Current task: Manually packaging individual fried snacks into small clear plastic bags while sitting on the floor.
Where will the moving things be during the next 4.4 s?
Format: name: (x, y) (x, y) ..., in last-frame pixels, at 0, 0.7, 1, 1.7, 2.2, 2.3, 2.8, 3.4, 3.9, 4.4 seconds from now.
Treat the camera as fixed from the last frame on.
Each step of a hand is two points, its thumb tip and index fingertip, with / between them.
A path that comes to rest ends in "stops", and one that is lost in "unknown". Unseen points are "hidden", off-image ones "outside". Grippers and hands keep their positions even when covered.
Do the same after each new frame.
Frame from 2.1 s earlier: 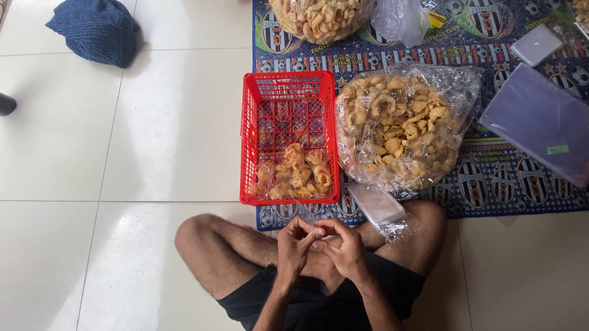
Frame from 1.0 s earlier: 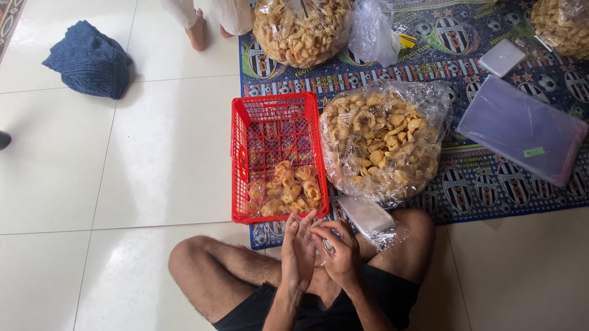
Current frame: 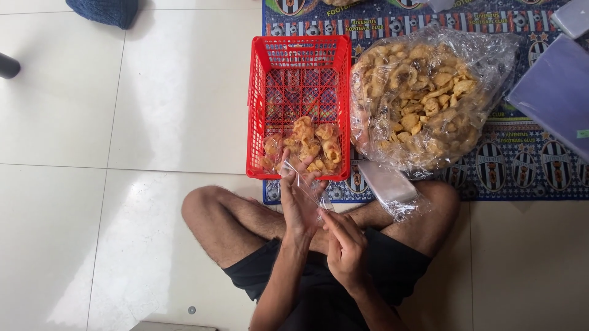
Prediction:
small clear plastic bag: (306, 191) (320, 191) (323, 193) (330, 196) (323, 198) (320, 197) (328, 206) (307, 197) (306, 208) (301, 200)
left hand: (292, 173)/(286, 149) (313, 175)/(319, 154) (313, 177)/(318, 154) (324, 183)/(326, 159) (305, 181)/(296, 162) (301, 180)/(306, 168) (310, 180)/(345, 188) (293, 171)/(293, 161) (307, 181)/(302, 164) (286, 170)/(301, 159)
right hand: (328, 229)/(320, 210) (325, 213)/(314, 186) (317, 221)/(322, 186) (324, 208)/(322, 198) (321, 209)/(319, 183) (318, 213)/(319, 184) (318, 216)/(319, 190) (316, 219)/(312, 191) (307, 231)/(311, 208) (404, 126)/(402, 125)

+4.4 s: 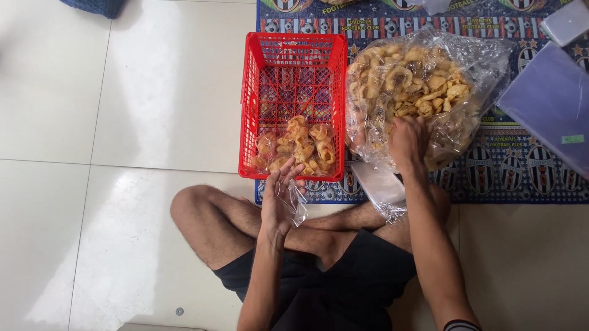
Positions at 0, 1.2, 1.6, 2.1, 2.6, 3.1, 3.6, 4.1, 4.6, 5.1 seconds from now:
small clear plastic bag: (292, 200) (301, 190) (309, 192) (312, 195) (323, 198) (326, 205) (329, 199) (337, 196) (329, 200) (301, 193)
long fried snack stick: hidden (344, 207) (324, 204) (313, 196) (316, 191) (321, 196) (322, 193) (332, 191) (320, 193) (291, 190)
left hand: (277, 170)/(292, 158) (278, 166)/(293, 154) (289, 170)/(296, 156) (297, 171)/(309, 153) (314, 182)/(334, 158) (336, 192)/(352, 180) (332, 184)/(337, 176) (351, 196)/(362, 186) (329, 190)/(335, 178) (296, 180)/(303, 170)
right hand: (393, 125)/(391, 124) (349, 218)/(356, 204) (329, 215)/(333, 199) (320, 220)/(325, 206) (317, 211)/(345, 185) (328, 209)/(340, 192) (336, 208)/(337, 198) (338, 212)/(348, 195) (329, 210)/(343, 198) (369, 179)/(366, 162)

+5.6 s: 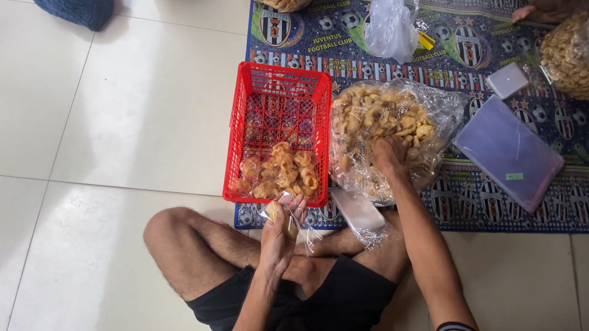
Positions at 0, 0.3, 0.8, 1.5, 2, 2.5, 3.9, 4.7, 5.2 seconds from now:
small clear plastic bag: (287, 219) (281, 220) (289, 221) (294, 218) (309, 224) (313, 225) (327, 228) (329, 232) (328, 233)
long fried snack stick: (281, 218) (276, 217) (284, 218) (287, 215) (300, 218) (305, 220) (311, 224) stops
curved fried snack piece: hidden hidden (385, 157) (333, 249) (327, 237) (328, 238) (337, 235) (338, 230) (336, 238)
left hand: (278, 205)/(289, 194) (270, 204)/(282, 194) (280, 205)/(290, 194) (280, 201)/(288, 191) (298, 208)/(309, 197) (308, 213)/(316, 199) (325, 229)/(332, 217) (336, 235)/(333, 217) (330, 231)/(335, 218)
right hand: (377, 156)/(377, 154) (379, 162)/(380, 159) (389, 163)/(396, 154) (335, 262)/(343, 248) (332, 253)/(342, 240) (332, 257)/(342, 243) (341, 253)/(347, 242) (343, 247)/(352, 255) (347, 241)/(351, 242)

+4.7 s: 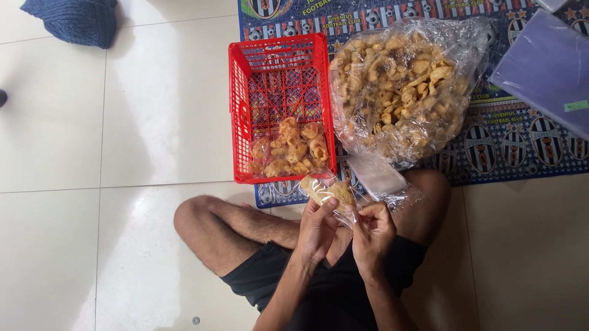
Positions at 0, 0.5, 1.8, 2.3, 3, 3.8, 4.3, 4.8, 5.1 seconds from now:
long fried snack stick: (316, 190) (313, 192) (316, 193) (319, 193) (324, 192) (327, 197) (321, 193) (326, 190) (331, 191)
left hand: (337, 199)/(335, 181) (328, 196)/(337, 183) (331, 198)/(341, 195) (345, 203)/(348, 198) (337, 197)/(343, 194) (344, 208)/(350, 205) (329, 199)/(328, 185) (342, 202)/(336, 187) (359, 224)/(325, 205)
right hand: (348, 210)/(359, 217) (352, 203)/(357, 204) (351, 210)/(356, 206) (360, 207)/(366, 207) (352, 206)/(362, 208) (356, 203)/(364, 202) (355, 206)/(362, 203) (347, 207)/(362, 199) (347, 205)/(356, 201)

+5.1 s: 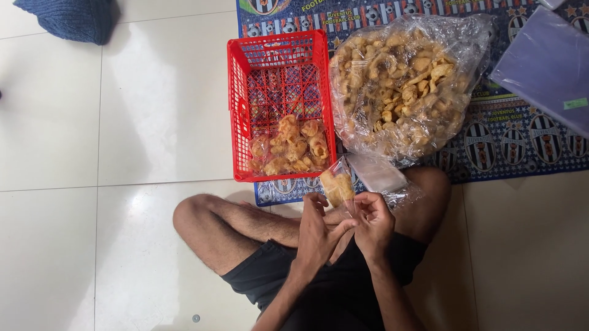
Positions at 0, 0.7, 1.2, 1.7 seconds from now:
left hand: (359, 221)/(325, 202) (357, 227)/(353, 228) (358, 231)/(351, 236) (346, 223)/(341, 234)

